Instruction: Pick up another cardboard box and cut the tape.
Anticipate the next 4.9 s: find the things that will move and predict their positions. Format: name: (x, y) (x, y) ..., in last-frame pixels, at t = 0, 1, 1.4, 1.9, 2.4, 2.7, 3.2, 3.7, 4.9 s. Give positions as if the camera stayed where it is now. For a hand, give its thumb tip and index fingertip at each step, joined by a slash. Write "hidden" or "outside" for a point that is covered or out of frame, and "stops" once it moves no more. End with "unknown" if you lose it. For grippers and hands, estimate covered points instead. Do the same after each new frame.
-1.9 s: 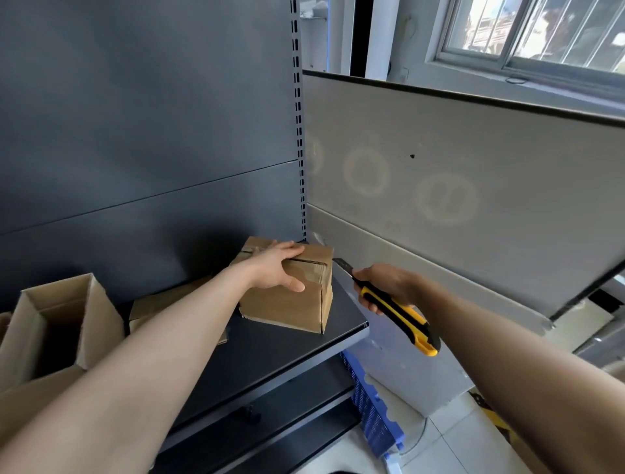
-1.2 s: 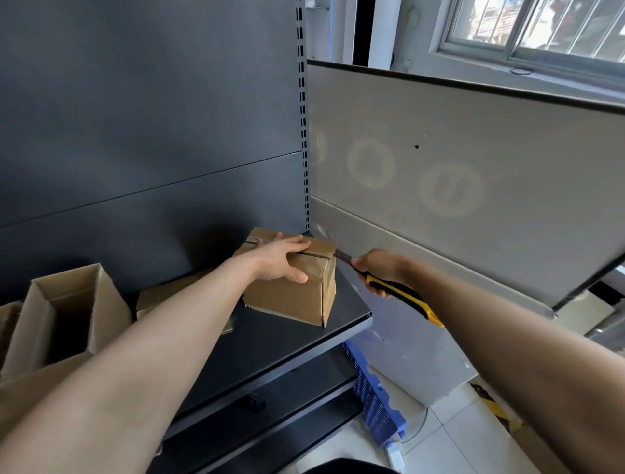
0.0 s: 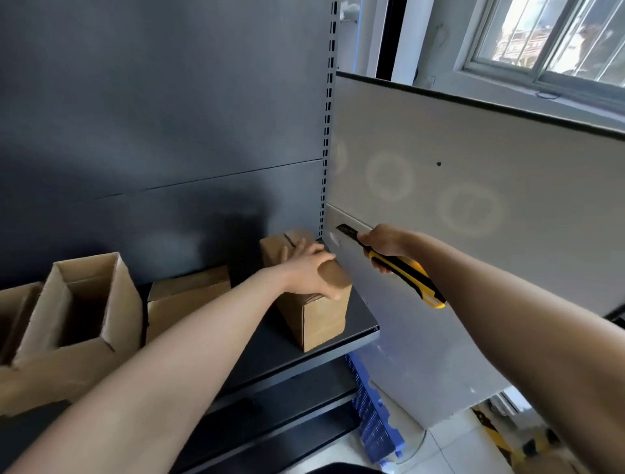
small brown cardboard box: (311, 293) (293, 298) (292, 297) (293, 298) (293, 294) (293, 289) (288, 286) (287, 286) (286, 296)
yellow and black utility knife: (398, 268) (378, 256) (383, 263) (390, 273) (387, 270) (392, 271) (383, 240) (407, 211) (333, 295)
left hand: (338, 293)/(333, 253) (304, 292)/(306, 241) (303, 292)/(306, 241) (303, 292)/(308, 241) (303, 293)/(310, 242) (303, 291)/(309, 240) (300, 289)/(307, 238) (297, 289)/(307, 237) (292, 295)/(305, 266)
right hand: (360, 234)/(369, 255) (352, 246)/(367, 256) (353, 247)/(366, 261) (353, 256)/(368, 269) (352, 258)/(368, 270) (358, 263)/(375, 274) (338, 246)/(345, 250) (360, 239)/(366, 236) (320, 257)/(316, 259)

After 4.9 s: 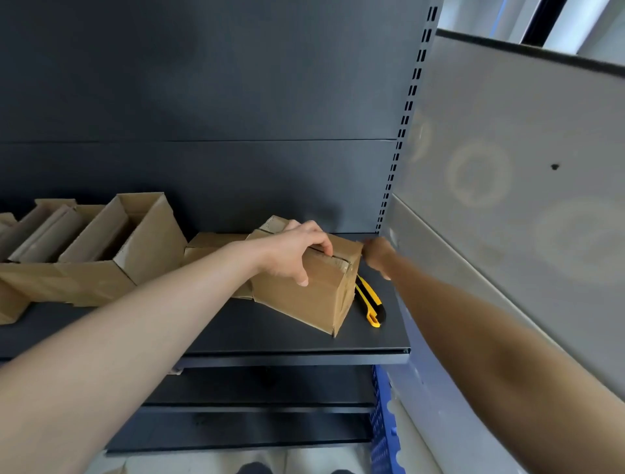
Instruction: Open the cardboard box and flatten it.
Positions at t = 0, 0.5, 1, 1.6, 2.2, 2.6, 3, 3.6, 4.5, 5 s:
small brown cardboard box: (305, 280) (302, 275) (303, 269) (303, 262) (300, 260) (301, 261) (299, 260) (301, 258) (301, 240) (293, 221)
left hand: (311, 280)/(335, 254) (311, 280)/(328, 248) (297, 258)/(314, 245) (290, 254)/(303, 250) (310, 215)/(308, 220) (287, 217)/(269, 201) (292, 222)/(267, 198) (282, 221)/(272, 215) (245, 190)/(252, 190) (223, 187)/(228, 186)
right hand: (365, 251)/(361, 252) (337, 253)/(330, 235) (328, 259)/(353, 250) (347, 234)/(354, 248) (333, 220)/(341, 220) (305, 232)/(351, 216) (314, 241)/(346, 235) (357, 233)/(347, 220) (300, 184)/(297, 203) (313, 195)/(330, 223)

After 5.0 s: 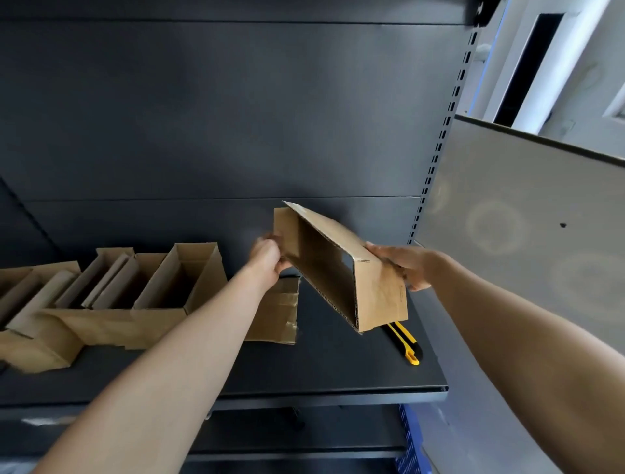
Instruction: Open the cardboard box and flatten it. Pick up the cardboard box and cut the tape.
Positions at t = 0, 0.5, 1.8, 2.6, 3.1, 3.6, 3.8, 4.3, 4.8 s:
small brown cardboard box: (340, 269) (326, 282) (278, 303) (268, 313) (266, 348) (265, 366) (264, 363) (260, 335) (254, 331)
left hand: (277, 239)/(280, 237) (279, 235)/(279, 259) (258, 307)/(272, 292) (248, 308)/(260, 293) (219, 301)/(233, 289) (245, 353)/(241, 318) (243, 356)/(235, 325) (220, 327)/(232, 304) (184, 298)/(184, 297)
right hand: (361, 247)/(373, 270) (368, 270)/(372, 276) (308, 298)/(325, 302) (292, 288)/(305, 280) (251, 284)/(263, 264) (286, 324)/(320, 303) (298, 334)/(331, 315) (294, 302)/(303, 295) (229, 276)/(244, 275)

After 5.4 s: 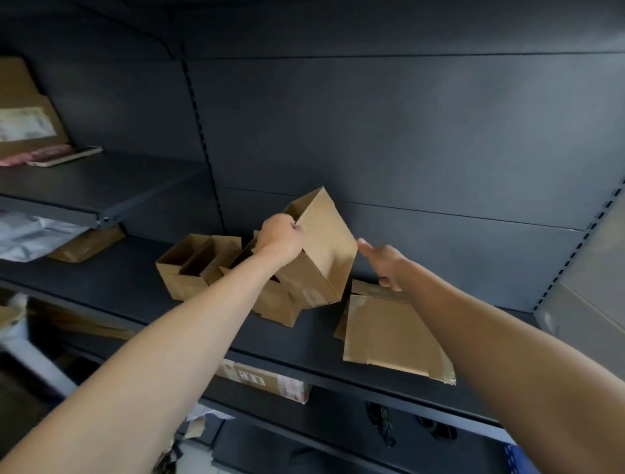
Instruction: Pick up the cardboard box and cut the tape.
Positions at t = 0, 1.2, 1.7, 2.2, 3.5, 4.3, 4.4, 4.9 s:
yellow and black utility knife: (522, 355) (522, 355) (522, 355) (538, 374) (585, 316) (578, 298) (577, 295) outside
taped brown cardboard box: (314, 249) (522, 362) (459, 347) (458, 347) (491, 360) (487, 359) stops
left hand: (294, 224)/(293, 239) (520, 320)/(500, 314) (512, 339)/(466, 296) (520, 355)/(467, 293) (498, 359)/(486, 292) (492, 354)/(483, 294) (493, 355)/(484, 296) (485, 351)/(485, 294)
right hand: (359, 237)/(371, 254) (516, 335)/(567, 310) (532, 331)/(510, 325) (527, 362)/(544, 367) (550, 314)/(551, 312) (540, 302)/(541, 303) (534, 299)/(542, 299) (623, 315)/outside

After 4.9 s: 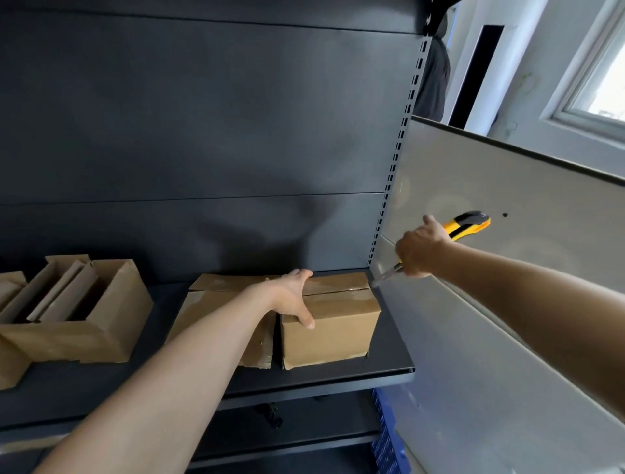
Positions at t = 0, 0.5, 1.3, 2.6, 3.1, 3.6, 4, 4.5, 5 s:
yellow and black utility knife: (436, 244) (426, 293) (433, 319) (415, 300) (398, 305) (397, 278) (382, 266) (387, 249) (424, 258)
taped brown cardboard box: (329, 321) (328, 322) (327, 322) (334, 327) (342, 328) (331, 324) (331, 323) (329, 324) (316, 322)
left hand: (312, 325)/(312, 269) (343, 324)/(336, 270) (337, 323)/(334, 271) (371, 317)/(359, 284) (367, 301)/(323, 266) (362, 321)/(319, 270) (328, 326)/(325, 275) (315, 327)/(316, 275) (291, 324)/(308, 277)
right hand: (401, 262)/(410, 258) (408, 282)/(427, 300) (398, 294)/(412, 315) (386, 275)/(396, 290) (375, 281)/(379, 296) (382, 274)/(390, 278) (358, 272)/(362, 271) (370, 264)/(365, 265) (408, 262)/(403, 266)

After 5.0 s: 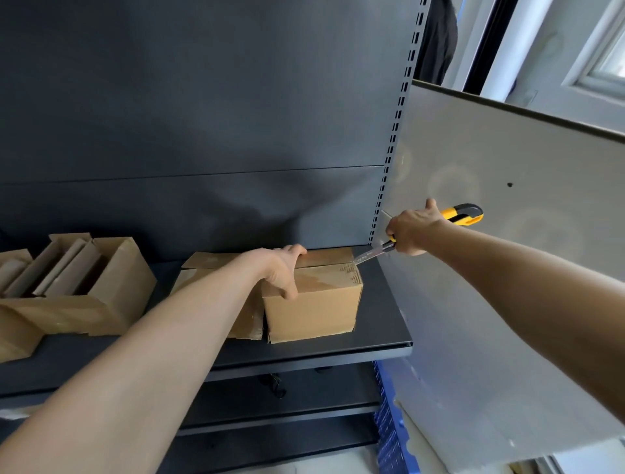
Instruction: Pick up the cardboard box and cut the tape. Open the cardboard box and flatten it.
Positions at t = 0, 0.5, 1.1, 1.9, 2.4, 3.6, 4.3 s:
yellow and black utility knife: (422, 232) (387, 266) (398, 287) (399, 295) (372, 302) (358, 292) (358, 292)
taped brown cardboard box: (311, 296) (294, 293) (294, 292) (293, 290) (293, 292) (291, 299) (296, 302)
left hand: (285, 298)/(304, 252) (310, 294)/(309, 244) (309, 294)/(309, 246) (310, 288)/(308, 241) (305, 294)/(310, 248) (273, 259)/(231, 257) (275, 257)/(243, 256)
right hand: (406, 235)/(401, 240) (370, 258)/(389, 271) (365, 264)/(379, 283) (366, 274)/(382, 295) (351, 287)/(356, 291) (297, 271)/(317, 259) (302, 271)/(325, 270)

